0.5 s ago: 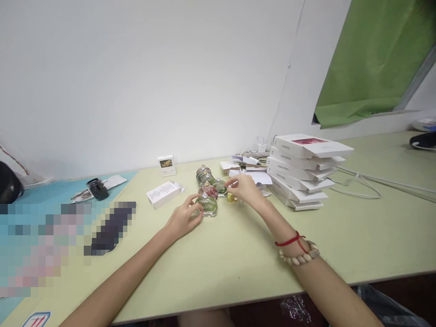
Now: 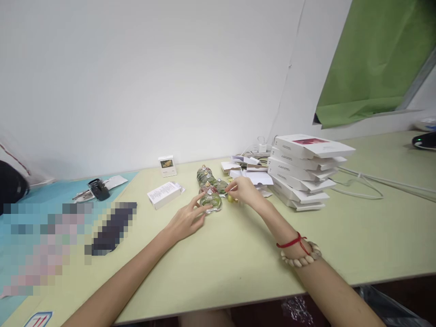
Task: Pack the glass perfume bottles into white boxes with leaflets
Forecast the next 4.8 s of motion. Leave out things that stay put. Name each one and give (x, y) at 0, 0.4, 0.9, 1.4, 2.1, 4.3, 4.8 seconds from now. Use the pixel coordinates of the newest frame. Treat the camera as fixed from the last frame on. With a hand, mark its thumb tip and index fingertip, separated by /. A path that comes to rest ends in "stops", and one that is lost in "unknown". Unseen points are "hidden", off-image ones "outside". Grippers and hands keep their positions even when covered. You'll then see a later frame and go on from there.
white box with green picture: (164, 193) (164, 193) (163, 192) (162, 184) (183, 186) hidden (171, 200)
left hand: (203, 217)/(212, 208) (200, 213)/(206, 203) (179, 200)/(177, 188) (166, 189)/(156, 186) (183, 201)/(171, 187) unknown
right hand: (232, 193)/(226, 193) (227, 201)/(225, 202) (233, 209)/(225, 208) (221, 184)/(218, 183) (210, 195)/(205, 175) (221, 178)/(222, 165) (192, 214)/(181, 197)

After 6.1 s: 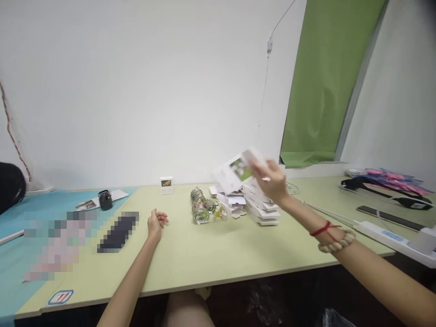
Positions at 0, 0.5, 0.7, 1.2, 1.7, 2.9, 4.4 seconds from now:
white box with green picture: (240, 169) (259, 170) (265, 170) stops
white box with brown and yellow picture: (166, 185) (166, 185) (166, 185) (166, 185) (166, 185) (166, 186) (184, 210)
left hand: (156, 209)/(166, 217) (161, 210)/(168, 218) (160, 210)/(168, 218) (159, 212)/(166, 218) (171, 201)/(169, 192) (170, 187)/(163, 189) (186, 210)/(178, 200)

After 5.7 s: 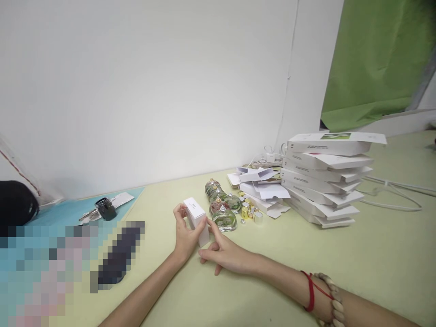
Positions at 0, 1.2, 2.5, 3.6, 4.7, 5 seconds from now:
white box with brown and yellow picture: (197, 221) (203, 227) (211, 235) (199, 227) (206, 239) (205, 236)
left hand: (203, 218)/(187, 206) (208, 238)/(200, 219) (203, 237)/(207, 219) (190, 219)/(192, 208) (206, 246)/(203, 215) (203, 238)/(204, 219)
right hand: (201, 254)/(207, 218) (211, 230)/(196, 237) (208, 232)/(192, 247) (213, 229)/(204, 220) (220, 232)/(202, 225) (217, 225)/(204, 212)

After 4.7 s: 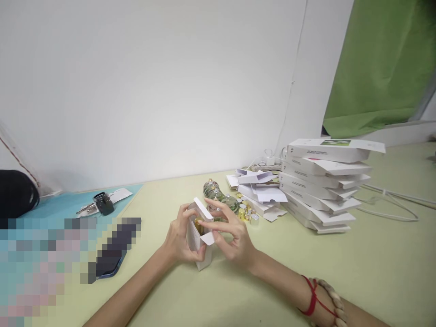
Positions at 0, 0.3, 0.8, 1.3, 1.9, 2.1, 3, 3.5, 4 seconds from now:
white box with brown and yellow picture: (202, 238) (201, 235) (202, 229) (193, 217) (199, 234) (200, 233) (202, 231) (191, 227) (184, 221)
gold perfume cap: (199, 225) (199, 222) (202, 218) (195, 214) (206, 230) (208, 229) (212, 231) (210, 225) (209, 221)
left hand: (201, 245)/(200, 214) (198, 237)/(200, 218) (211, 235)/(200, 210) (196, 232)/(189, 202) (199, 247)/(202, 214) (201, 247)/(204, 213) (202, 246)/(206, 212) (189, 239)/(195, 211) (183, 233)/(187, 206)
right hand: (216, 231)/(198, 224) (213, 225)/(201, 211) (219, 210)/(208, 212) (212, 217)/(206, 218) (205, 239)/(203, 228) (205, 237)/(203, 225) (207, 232)/(205, 228) (209, 226)/(205, 219) (209, 223)/(207, 217)

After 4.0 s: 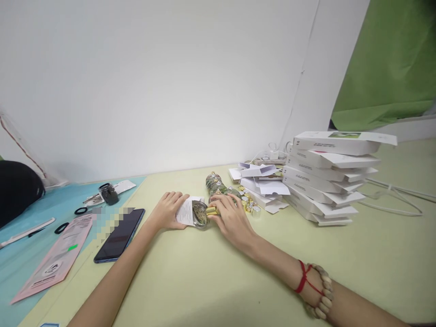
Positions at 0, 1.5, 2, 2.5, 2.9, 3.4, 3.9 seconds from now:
white box with brown and yellow picture: (187, 212) (177, 204) stops
round pale green glass perfume bottle: (200, 213) hidden hidden hidden (211, 227) (212, 236) (214, 239)

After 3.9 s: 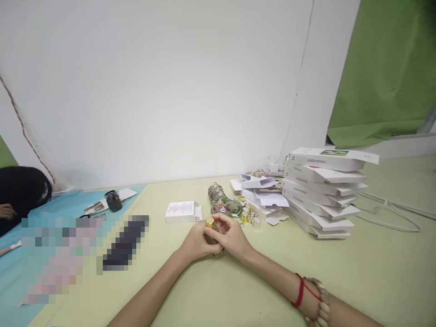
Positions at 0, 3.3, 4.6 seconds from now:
round pale green glass perfume bottle: (215, 247) (216, 241) (214, 237)
gold perfume cap: (210, 224) (213, 222) (256, 198)
right hand: (207, 230)/(208, 223) (210, 230)/(210, 219) (249, 194)/(248, 187)

